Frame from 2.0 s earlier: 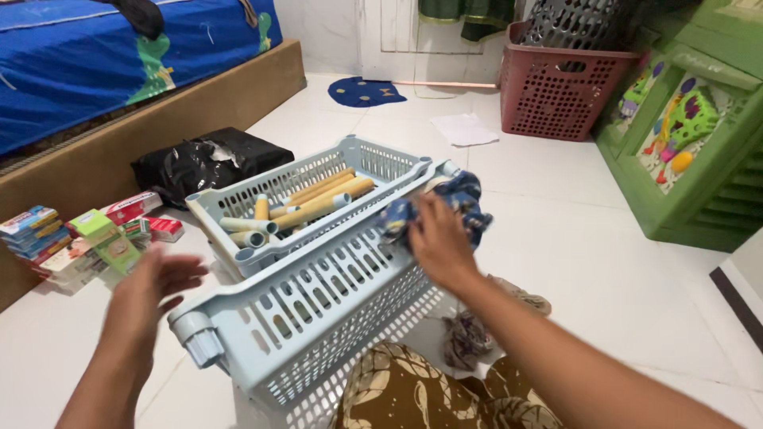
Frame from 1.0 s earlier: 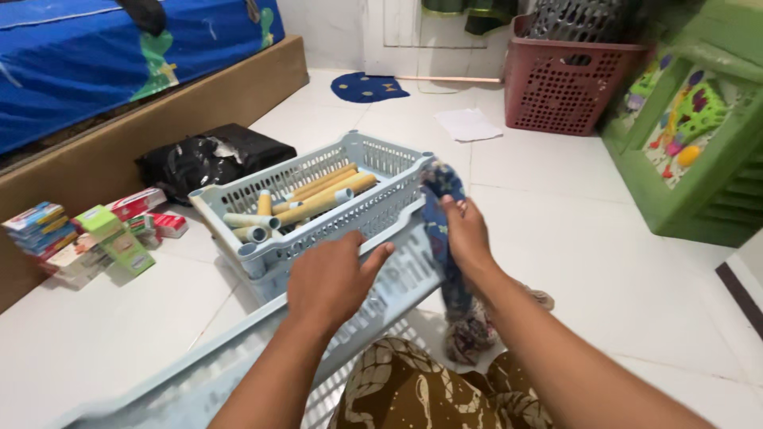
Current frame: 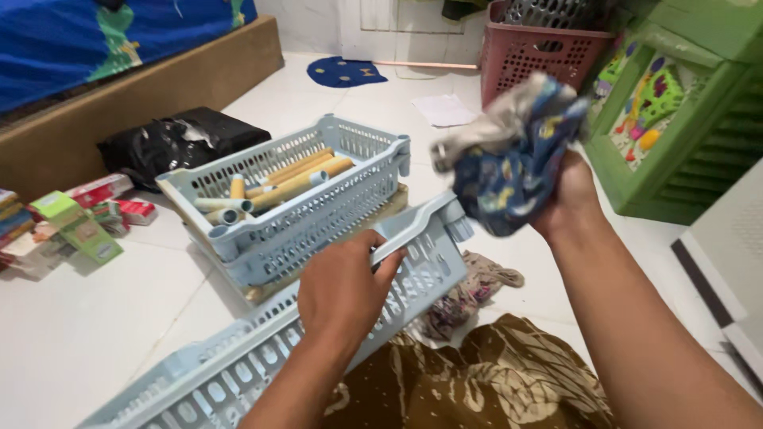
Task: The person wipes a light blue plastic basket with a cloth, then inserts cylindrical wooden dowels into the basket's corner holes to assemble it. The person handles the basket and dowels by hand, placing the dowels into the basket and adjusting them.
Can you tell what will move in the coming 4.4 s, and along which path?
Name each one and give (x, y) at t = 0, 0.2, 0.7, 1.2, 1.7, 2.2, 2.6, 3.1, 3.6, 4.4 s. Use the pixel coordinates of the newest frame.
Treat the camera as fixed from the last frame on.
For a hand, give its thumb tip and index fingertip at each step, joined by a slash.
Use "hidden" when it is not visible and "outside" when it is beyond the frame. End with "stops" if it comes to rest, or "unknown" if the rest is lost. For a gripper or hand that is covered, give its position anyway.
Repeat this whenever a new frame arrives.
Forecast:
empty light blue plastic basket: (286, 346) (297, 349) (334, 348) (445, 305) (466, 306) (476, 305) (467, 273) (461, 274) stops
dark blue patterned cloth: (510, 157) (429, 175) (495, 342) (450, 270) (348, 315) (333, 334) (391, 281) (365, 350) (464, 346) (495, 336)
left hand: (403, 252)/(383, 249) (444, 296)/(432, 282) (197, 334)/(167, 345) (289, 270)/(275, 264) (295, 268)/(295, 273) (295, 258)/(306, 264) (309, 247)/(298, 220) (314, 258)/(303, 223) (315, 254)/(305, 221) (320, 250)/(308, 220)
right hand: (543, 132)/(517, 126) (438, 164)/(417, 165) (467, 322)/(473, 323) (444, 255)/(470, 232) (353, 313)/(355, 282) (321, 355)/(330, 295) (404, 281)/(393, 235) (378, 375)/(376, 355) (454, 340)/(453, 360) (481, 347)/(482, 333)

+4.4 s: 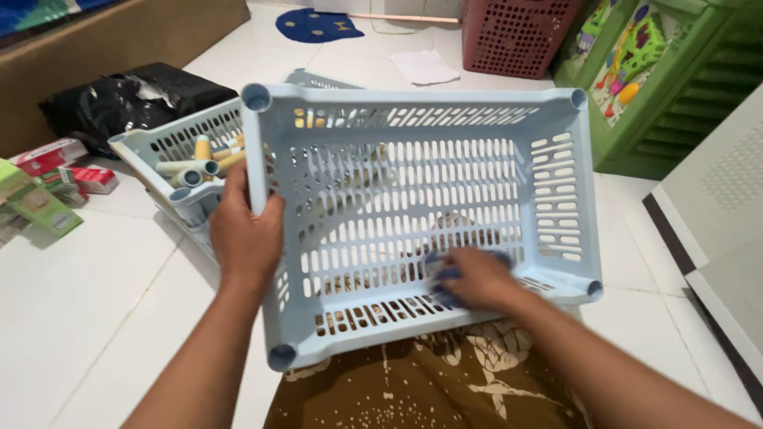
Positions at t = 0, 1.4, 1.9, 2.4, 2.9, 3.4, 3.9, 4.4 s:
empty light blue plastic basket: (417, 214) (436, 226) (419, 238) (404, 236) (417, 239) (409, 230) (402, 202) (206, 119)
dark blue patterned cloth: (455, 274) (301, 149) (499, 150) (491, 249) (546, 176) (467, 279) (340, 312) (388, 206)
left hand: (276, 196)/(261, 165) (274, 199)/(259, 173) (271, 205)/(258, 178) (270, 205)/(259, 183) (277, 198)/(260, 171) (276, 204)/(263, 177) (250, 211)/(230, 178) outside
right hand: (442, 285)/(444, 273) (302, 170)/(286, 138) (506, 163)/(495, 140) (496, 252)/(491, 234) (538, 202)/(532, 195) (454, 294)/(458, 282) (338, 293)/(317, 303) (396, 154)/(379, 157)

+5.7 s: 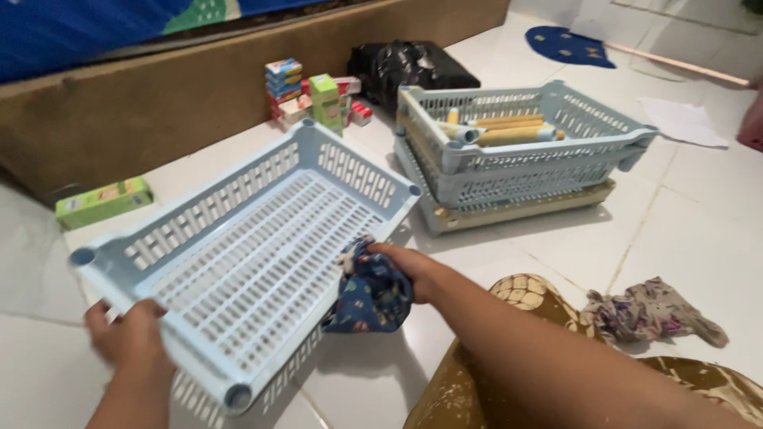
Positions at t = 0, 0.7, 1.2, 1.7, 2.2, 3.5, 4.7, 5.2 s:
empty light blue plastic basket: (256, 262) (282, 255) (268, 248) stops
dark blue patterned cloth: (370, 292) (378, 249) (376, 250) (411, 291) stops
stacked light blue baskets holding dowels: (515, 153) (515, 153) (515, 153) (515, 153) (533, 138) (529, 157) stops
short tan dowel with blue tip: hidden hidden hidden hidden hidden (513, 107) (455, 107) (405, 101)
short beige dowel with blue tip: hidden hidden hidden hidden hidden hidden (523, 83) (460, 86)
left hand: (158, 307)/(112, 295) (191, 275)/(131, 261) (359, 237)/(341, 217) (449, 175)/(440, 152) (449, 143)/(423, 144) (497, 138)/(480, 95) (480, 103)/(463, 119) (428, 104)/(427, 113)
right hand: (367, 246)/(353, 263) (368, 210)/(386, 208) (378, 269)/(375, 243) (497, 172)/(503, 141) (501, 184)/(504, 166) (543, 110)/(533, 110) (501, 112)/(497, 119) (487, 208)/(482, 205)

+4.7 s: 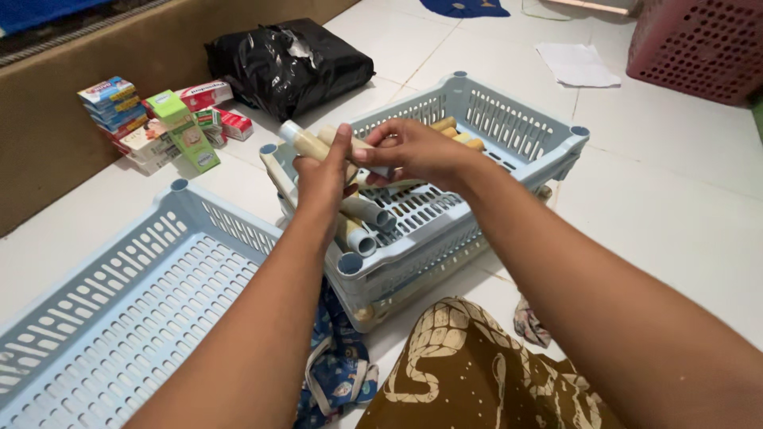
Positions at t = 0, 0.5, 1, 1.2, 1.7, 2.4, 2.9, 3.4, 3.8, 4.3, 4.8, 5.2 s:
beige floral rag: (531, 322) (531, 322) (531, 322) (531, 322) (531, 322) (531, 322) (531, 322) (531, 322) (531, 322) (600, 299) (602, 284) (597, 296)
short pale dowel with blue tip: hidden hidden (359, 165) (339, 170) (354, 185) (537, 145) (547, 282) (521, 275) (512, 285) (519, 274) (570, 262) (584, 286)
short tan dowel with blue tip: (310, 144) (235, 151) (234, 167) (224, 166) (225, 168) (425, 149) (495, 236) (470, 229) (469, 258) (474, 263) stops
short beige dowel with blue tip: (355, 153) (270, 157) (266, 171) (255, 170) (231, 162) (454, 194) (537, 267) (520, 260) (530, 278) stops
short yellowish dowel: hidden hidden hidden hidden hidden (492, 149) (552, 277) (540, 267) (558, 273) stops
left hand: (340, 134)/(330, 149) (272, 147)/(278, 155) (265, 158)/(270, 162) (258, 155)/(264, 160) (256, 158)/(266, 163) (455, 173)/(457, 171) (504, 257)/(496, 256) (478, 251)/(465, 249) (466, 276)/(441, 259) (537, 300)/(504, 294) (558, 289)/(536, 273) (571, 323)/(553, 300)
right hand: (364, 150)/(367, 152) (396, 228)/(390, 222) (345, 199)/(335, 193) (342, 205)/(347, 202) (342, 202)/(368, 195) (509, 172)/(511, 188) (524, 285)/(525, 303) (501, 281)/(503, 297) (541, 282)/(575, 271) (591, 284)/(594, 288) (604, 264)/(585, 260) (564, 272)/(567, 276)

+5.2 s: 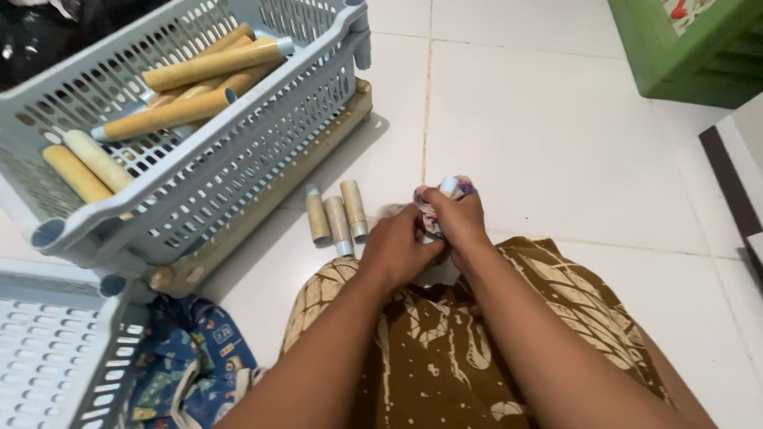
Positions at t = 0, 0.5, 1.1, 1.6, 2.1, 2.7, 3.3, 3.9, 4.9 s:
beige floral rag: (436, 214) (448, 209) (441, 239) (443, 220) (441, 219) (452, 219) (443, 227) (454, 223) (438, 255)
short pale dowel with blue tip: (441, 203) (449, 218) (437, 214) (422, 211) (268, 263) (265, 276) stops
short tan dowel with blue tip: (317, 216) (317, 216) (317, 216) (317, 216) (317, 216) (332, 202) (450, 193) (459, 224) (437, 213)
left hand: (439, 248)/(421, 227) (427, 222)/(439, 237) (432, 221)/(422, 215) (429, 207)/(410, 205) (287, 275)/(251, 263) (355, 233)/(339, 204) (432, 219)/(430, 196) (447, 236)/(454, 231) (446, 194)/(441, 221)
right hand: (423, 192)/(432, 195) (462, 162)/(443, 176) (448, 168)/(439, 210) (436, 158)/(442, 190) (460, 172)/(454, 188) (491, 187)/(463, 180) (445, 180)/(430, 200) (484, 179)/(459, 193) (457, 183)/(443, 215)

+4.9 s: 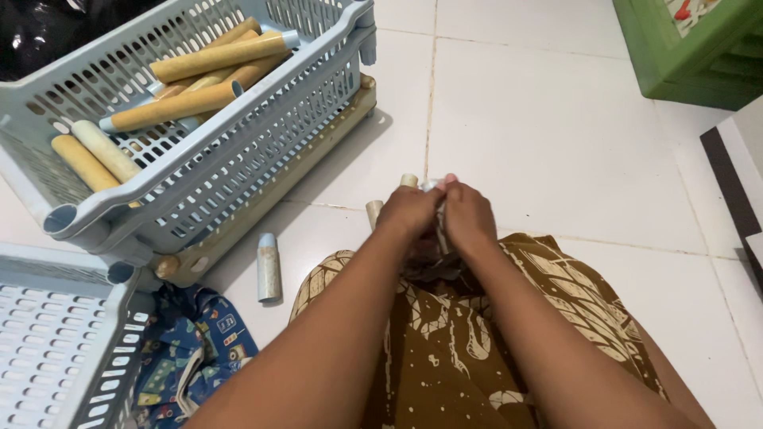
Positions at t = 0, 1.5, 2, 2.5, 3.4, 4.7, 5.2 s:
beige floral rag: (434, 244) (445, 216) (431, 217) (375, 240) (373, 240) (404, 242) (382, 210)
short tan dowel with blue tip: (434, 203) hidden (294, 254) (294, 254) (294, 254) (294, 254) hidden
short beige dowel with blue tip: (374, 214) (374, 214) (370, 198) (307, 213) (307, 251) (229, 266) hidden
short yellowish dowel: (409, 184) (409, 184) (409, 184) (409, 184) (409, 184) (409, 184) (308, 191)
left hand: (443, 185)/(438, 211) (344, 216)/(321, 201) (386, 230)/(347, 210) (356, 225)/(347, 210) (359, 214)/(350, 215) (284, 252)/(252, 239) (295, 190)/(311, 217)
right hand: (455, 174)/(440, 206) (467, 173)/(465, 183) (436, 188)/(440, 185) (331, 194)/(343, 208) (348, 186)/(347, 210) (393, 230)/(393, 203) (376, 171)/(374, 164)

